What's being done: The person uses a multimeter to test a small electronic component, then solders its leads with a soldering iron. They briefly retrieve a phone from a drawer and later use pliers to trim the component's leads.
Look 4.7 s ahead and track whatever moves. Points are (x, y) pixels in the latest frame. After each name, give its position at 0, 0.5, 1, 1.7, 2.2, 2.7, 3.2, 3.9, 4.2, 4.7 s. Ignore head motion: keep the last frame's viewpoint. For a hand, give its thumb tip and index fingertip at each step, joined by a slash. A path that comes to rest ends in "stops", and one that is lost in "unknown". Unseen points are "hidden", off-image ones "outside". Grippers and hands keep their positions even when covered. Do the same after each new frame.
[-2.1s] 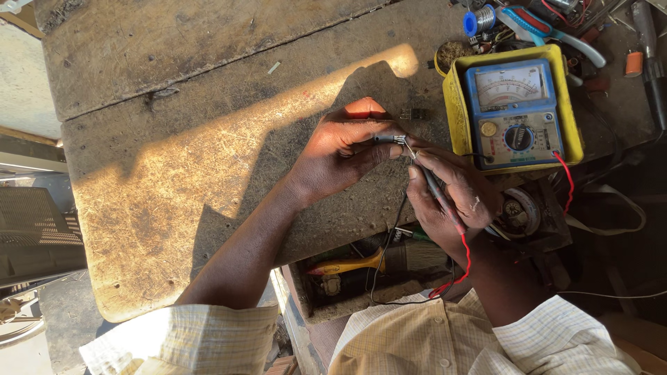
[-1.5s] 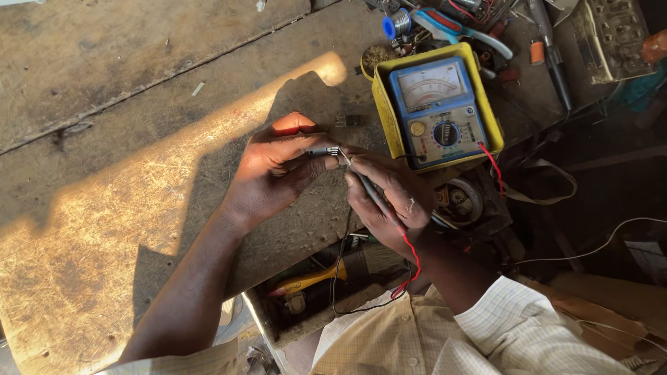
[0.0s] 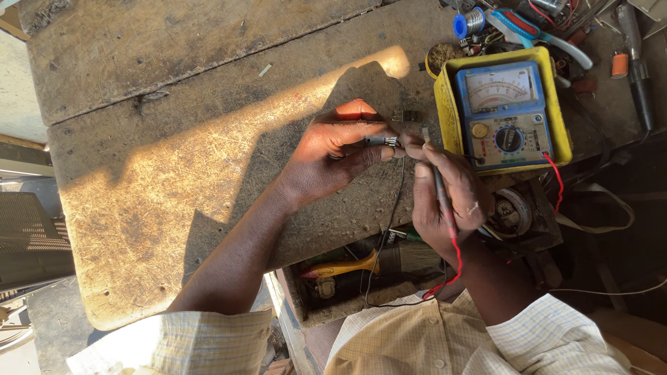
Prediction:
black transistor with metal tab: (382, 141) (388, 144) (401, 133) (389, 128) (387, 132) (384, 134) (383, 135) (381, 136) stops
multimeter probe with red lead: (442, 193) (430, 190) (439, 191) (439, 190) (433, 191) stops
left hand: (386, 158)/(396, 135) (390, 163)/(402, 139) (389, 142)/(402, 129) (389, 141)/(402, 123) (387, 147)/(396, 131) (388, 148)/(393, 133) (390, 151)/(393, 135) (388, 153)/(387, 139) (388, 150)/(381, 126) (388, 150)/(375, 125)
right hand: (420, 163)/(425, 146) (406, 157)/(414, 144) (419, 156)/(423, 142) (417, 157)/(422, 142) (411, 157)/(415, 145) (410, 159)/(412, 147) (405, 157)/(408, 146) (401, 161)/(405, 150) (414, 158)/(419, 137) (406, 163)/(416, 151)

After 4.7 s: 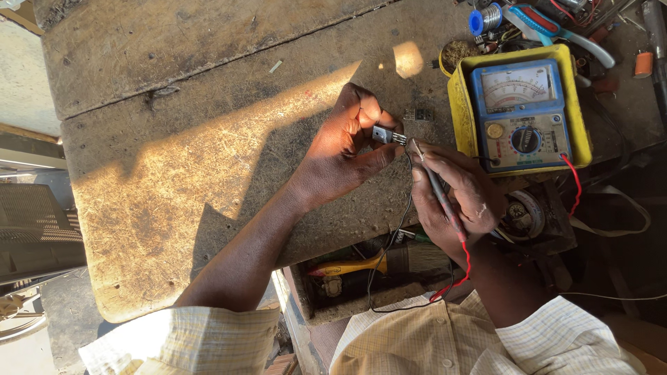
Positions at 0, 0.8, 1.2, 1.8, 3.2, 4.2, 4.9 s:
black transistor with metal tab: (388, 135) (389, 138) (404, 135) (391, 142) stops
multimeter probe with red lead: (441, 198) (441, 197) (457, 194) (443, 199) stops
thin black test lead wire: (384, 253) (387, 250) (411, 240) (389, 249) (390, 248) (387, 244) (385, 244)
left hand: (398, 154)/(385, 127) (399, 157)/(389, 128) (411, 153)/(403, 121) (399, 159)/(389, 124) stops
right hand: (417, 168)/(428, 156) (414, 171)/(425, 156) (429, 170)/(445, 152) (418, 171)/(429, 156) (420, 171)/(431, 155) (418, 169)/(427, 155) (414, 170)/(425, 156)

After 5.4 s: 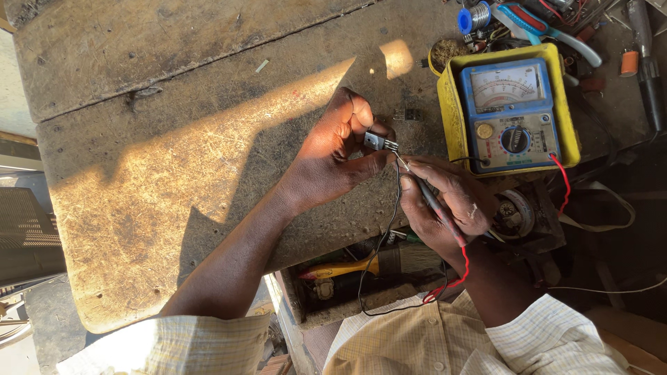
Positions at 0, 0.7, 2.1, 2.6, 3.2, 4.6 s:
black transistor with metal tab: (379, 142) (379, 143) (379, 141) (379, 140) (379, 139) (397, 143)
multimeter probe with red lead: (435, 204) (434, 203) (435, 199) (432, 197) (448, 200) (453, 197)
left hand: (387, 160)/(373, 126) (387, 163)/(378, 130) (386, 161)/(374, 123) (387, 160)/(373, 126) (387, 157)/(379, 125) (396, 162)/(413, 139)
right hand: (405, 176)/(415, 162) (407, 177)/(416, 159) (408, 174)/(417, 155) (407, 171)/(417, 154) (418, 168)/(425, 151) (417, 160)/(437, 150)

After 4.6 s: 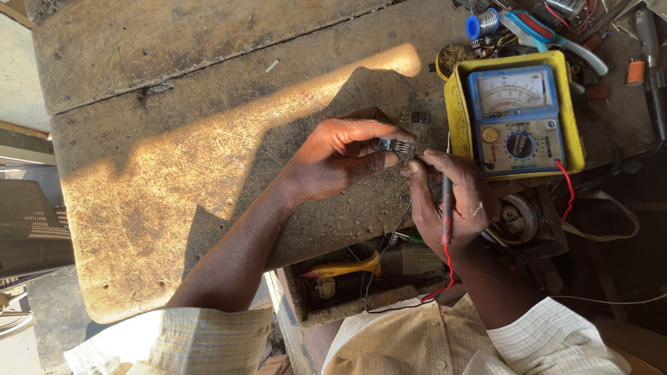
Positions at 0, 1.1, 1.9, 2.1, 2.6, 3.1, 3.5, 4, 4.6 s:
right hand: (413, 163)/(433, 154) (410, 162)/(428, 154) (427, 166)/(439, 146) (440, 175)/(465, 143) (419, 177)/(428, 162) stops

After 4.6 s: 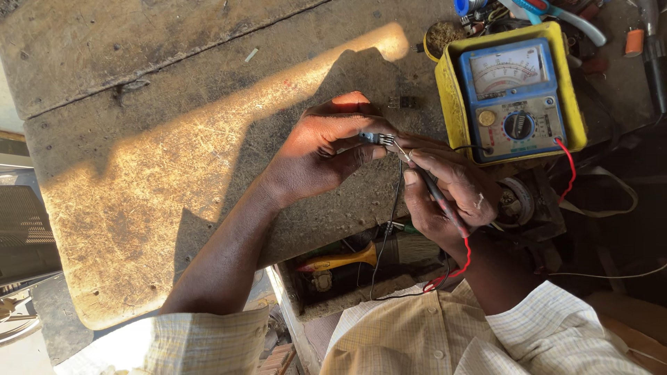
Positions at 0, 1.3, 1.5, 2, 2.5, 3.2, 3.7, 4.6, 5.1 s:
black transistor with metal tab: (377, 139) (401, 134) (399, 138) (376, 140) stops
multimeter probe with red lead: (440, 197) (456, 197) (453, 200) (438, 199) (439, 199) (439, 198) (438, 197) (439, 196) (436, 192)
thin black test lead wire: (384, 243) (406, 238) (404, 241) (383, 245) stops
left hand: (382, 157)/(396, 139) (398, 157)/(414, 137) (396, 158)/(410, 138) (382, 158)/(396, 139) stops
right hand: (410, 168)/(416, 154) (422, 167)/(432, 153) (421, 170)/(430, 157) (410, 170)/(413, 157) (410, 169)/(413, 158) (410, 166)/(415, 156) (413, 168)/(415, 156) (411, 167)/(416, 153) (408, 164)/(414, 150)

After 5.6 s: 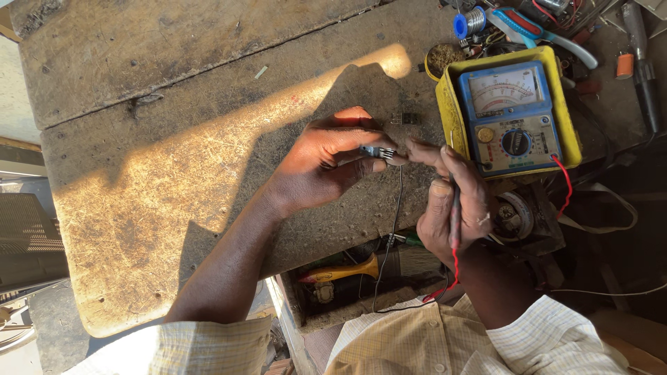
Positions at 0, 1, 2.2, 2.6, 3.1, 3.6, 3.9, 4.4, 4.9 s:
black transistor with metal tab: (379, 152) (343, 127) (394, 178) hidden hidden hidden hidden hidden hidden
black transistor with metal tab: (409, 119) (409, 119) hidden (435, 109) (402, 127) (396, 120) (401, 120) (406, 118) (403, 128)
multimeter probe with red lead: (455, 203) (444, 208) (516, 267) (521, 257) (454, 219) (458, 212) (460, 200) stops
thin black test lead wire: (387, 253) (392, 266) (452, 345) (457, 320) (394, 274) (389, 273) (392, 261) stops
left hand: (383, 171)/(397, 144) (360, 138)/(359, 109) (470, 151)/(478, 131) (451, 117)/(465, 94) (384, 131)/(400, 115) (397, 145)/(404, 109) (402, 138)/(412, 113) (397, 118)/(416, 113) (404, 144)/(414, 127)
right hand: (429, 177)/(438, 155) (411, 167)/(420, 164) (477, 222)/(495, 223) (485, 210)/(502, 210) (421, 180)/(433, 179) (424, 172)/(437, 168) (426, 164)/(440, 154) stops

